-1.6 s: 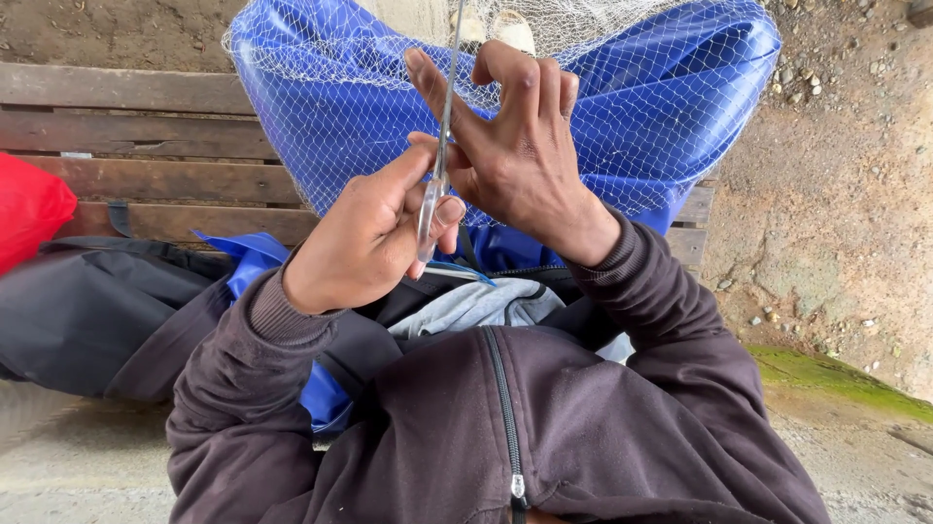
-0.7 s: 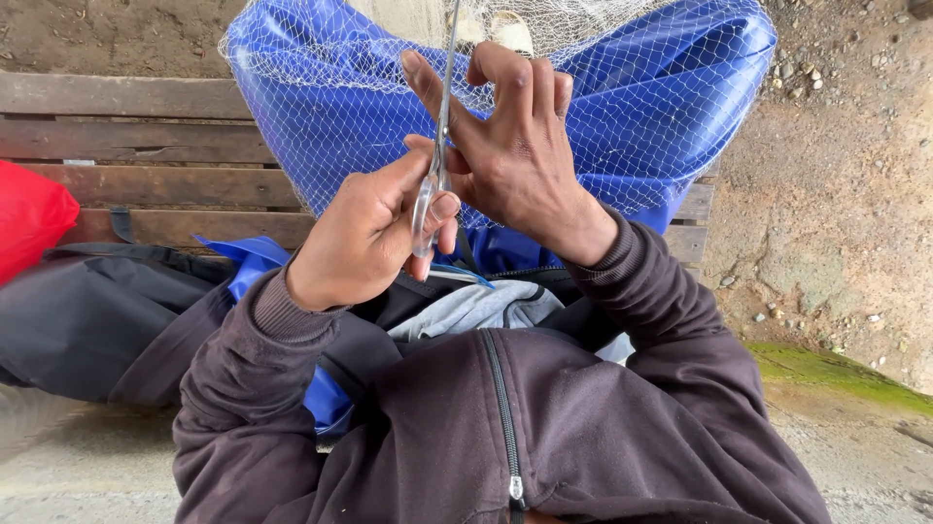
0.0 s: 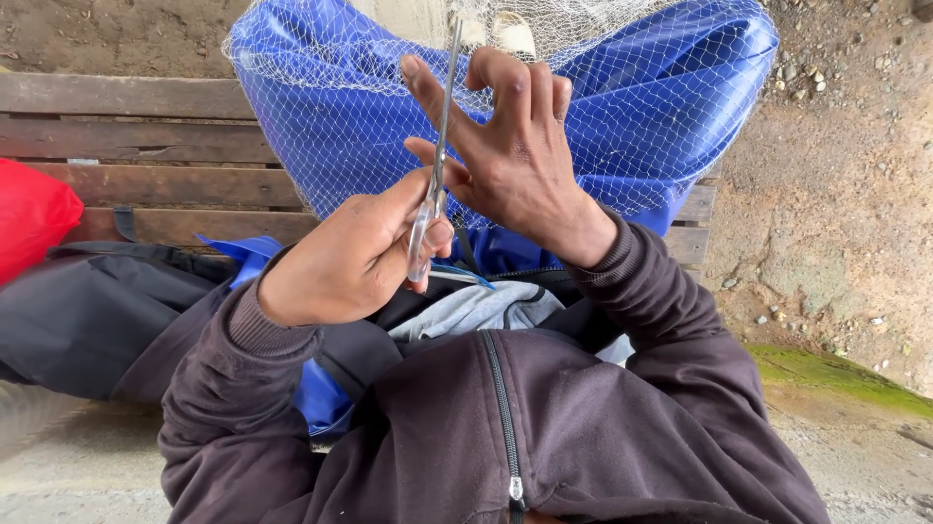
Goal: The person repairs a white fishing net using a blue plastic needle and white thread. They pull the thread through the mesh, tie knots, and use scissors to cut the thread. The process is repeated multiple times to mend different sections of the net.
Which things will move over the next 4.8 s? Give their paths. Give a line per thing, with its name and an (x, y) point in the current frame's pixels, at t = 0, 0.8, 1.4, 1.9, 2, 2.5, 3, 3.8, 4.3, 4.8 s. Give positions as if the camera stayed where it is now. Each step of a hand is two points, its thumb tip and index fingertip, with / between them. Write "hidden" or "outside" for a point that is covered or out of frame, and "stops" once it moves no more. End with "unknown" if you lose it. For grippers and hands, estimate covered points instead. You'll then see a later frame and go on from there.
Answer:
metal scissors with clear handles: (437, 172) (435, 160) (436, 143) (438, 137) (438, 137) (436, 158) (439, 165) (440, 158) (440, 150) (442, 145)
left hand: (419, 228)/(464, 199) (441, 208)/(459, 187) (436, 186)/(434, 203) (450, 172)/(438, 197) (452, 171)/(441, 199) (446, 214)/(460, 205) (445, 220)/(475, 203) (442, 207)/(463, 206) (443, 196)/(476, 193) (447, 184)/(471, 192)
right hand: (405, 138)/(417, 68) (406, 146)/(410, 64) (412, 122)/(414, 58) (411, 119)/(416, 55) (414, 118)/(417, 55) (410, 149)/(418, 62) (414, 148)/(417, 61) (408, 146)/(415, 63) (411, 145)/(414, 62) (412, 129)/(412, 64)

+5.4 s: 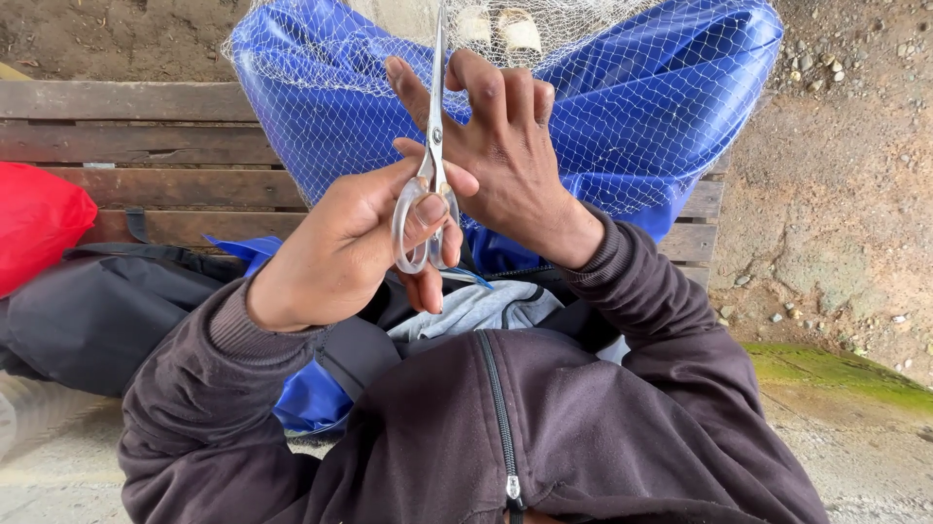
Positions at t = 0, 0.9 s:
metal scissors with clear handles: (433, 154) (163, 138)
left hand: (439, 201)/(472, 197) (212, 156)/(200, 159)

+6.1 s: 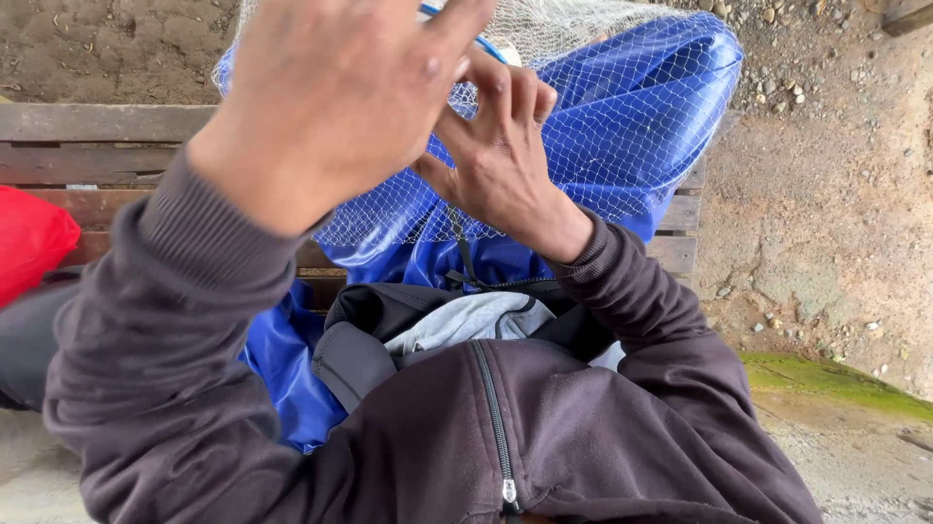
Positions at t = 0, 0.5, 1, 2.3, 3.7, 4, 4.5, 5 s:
blue plastic netting needle: hidden hidden hidden (518, 375) (470, 387) (262, 391) (263, 133) (378, 59)
white fishing net: (536, 96) (565, 112) (561, 107) (466, 122) (482, 121) stops
right hand: (397, 141)/(430, 104) (387, 151)/(414, 118) (413, 118)/(449, 98) (370, 158)/(385, 86) (477, 154)/(410, 86) (498, 130)/(428, 95) (451, 163)/(414, 101) (433, 168)/(394, 102)

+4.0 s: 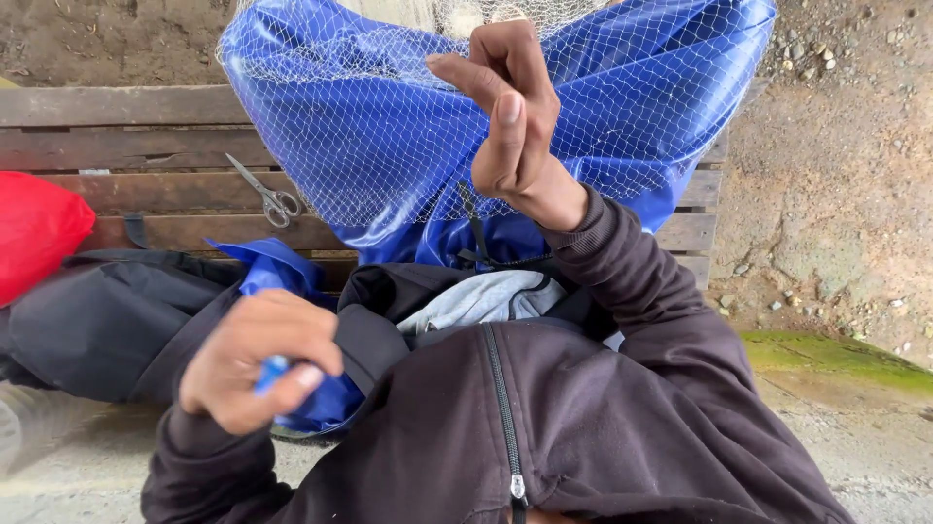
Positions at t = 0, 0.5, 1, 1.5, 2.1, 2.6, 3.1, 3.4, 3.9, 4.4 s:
blue plastic netting needle: (271, 374) (262, 108) (379, 22) (391, 28) (436, 42) (418, 39) (430, 32) (457, 42) (432, 41) (451, 39)
white fishing net: (496, 87) (493, 86) (498, 87) (498, 83) (509, 80) (508, 75) (510, 76) (510, 74) (513, 75) (518, 75)
left hand: (321, 362)/(333, 374) (293, 91)/(261, 77) outside (387, 20)/(380, 10) (445, 31)/(470, 4) (452, 51)/(420, 26) (462, 55)/outside (461, 38)/(484, 21) (387, 19)/outside (474, 57)/(478, 27)
right hand: (508, 98)/(433, 62) (458, 135)/(418, 69) (440, 140)/(397, 71) (444, 148)/(400, 73) (446, 156)/(412, 113) (433, 160)/(411, 98) (441, 158)/(415, 87) (458, 152)/(420, 79) (453, 168)/(411, 89) (453, 164)/(440, 144)

